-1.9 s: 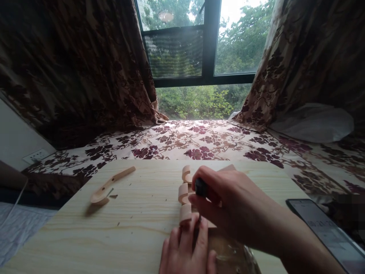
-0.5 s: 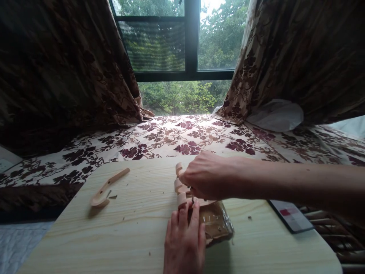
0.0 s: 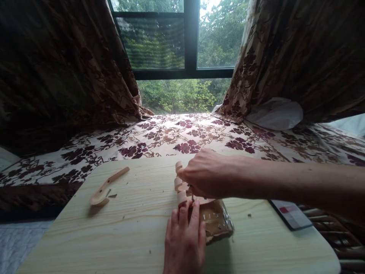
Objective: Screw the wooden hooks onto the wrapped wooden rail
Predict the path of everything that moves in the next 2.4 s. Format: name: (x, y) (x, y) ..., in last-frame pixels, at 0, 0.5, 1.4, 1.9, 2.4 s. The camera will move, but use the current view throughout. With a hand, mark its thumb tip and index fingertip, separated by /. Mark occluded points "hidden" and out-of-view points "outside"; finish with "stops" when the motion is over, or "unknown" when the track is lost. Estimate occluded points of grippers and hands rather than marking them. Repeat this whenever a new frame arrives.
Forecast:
right hand: (194, 185)/(190, 180) (197, 180)/(206, 185) (189, 182)/(191, 186) stops

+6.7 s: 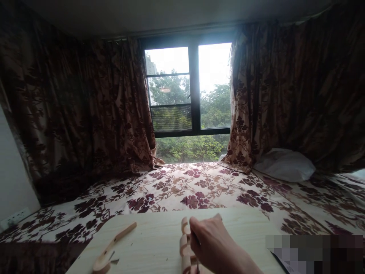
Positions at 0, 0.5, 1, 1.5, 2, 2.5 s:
right hand: (196, 233)/(194, 238) (201, 242)/(200, 241) (198, 239)/(198, 238) (198, 239)/(199, 241) (196, 237)/(194, 234) (196, 235)/(197, 237)

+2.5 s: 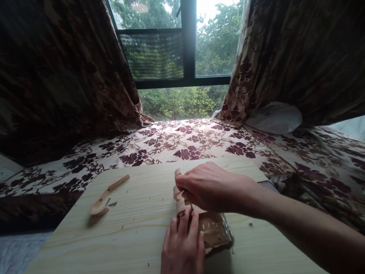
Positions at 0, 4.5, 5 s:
screwdriver with dark green handle: (189, 197) (184, 192) (184, 193)
right hand: (187, 190)/(189, 192) (181, 192)/(181, 188) (186, 198)/(189, 198)

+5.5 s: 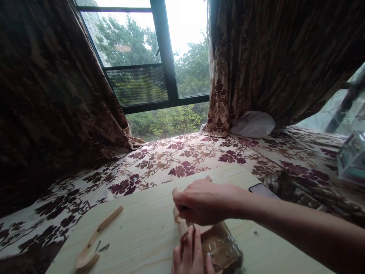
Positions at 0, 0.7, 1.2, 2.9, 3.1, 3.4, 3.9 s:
screwdriver with dark green handle: (186, 211) (189, 208) (190, 209) (193, 211) (193, 210) (191, 217) (193, 214)
right hand: (184, 214)/(187, 212) (190, 215)/(189, 212) (190, 215)/(189, 213) (191, 217)/(195, 215) (190, 214)/(197, 214) (190, 220)/(194, 220) (191, 218)/(199, 219)

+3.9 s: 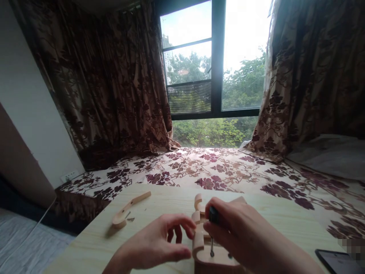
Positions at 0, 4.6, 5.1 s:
screwdriver with dark green handle: (213, 221) (224, 197) (224, 199)
right hand: (209, 224)/(219, 231) (219, 197)/(221, 196) (218, 197)/(218, 197)

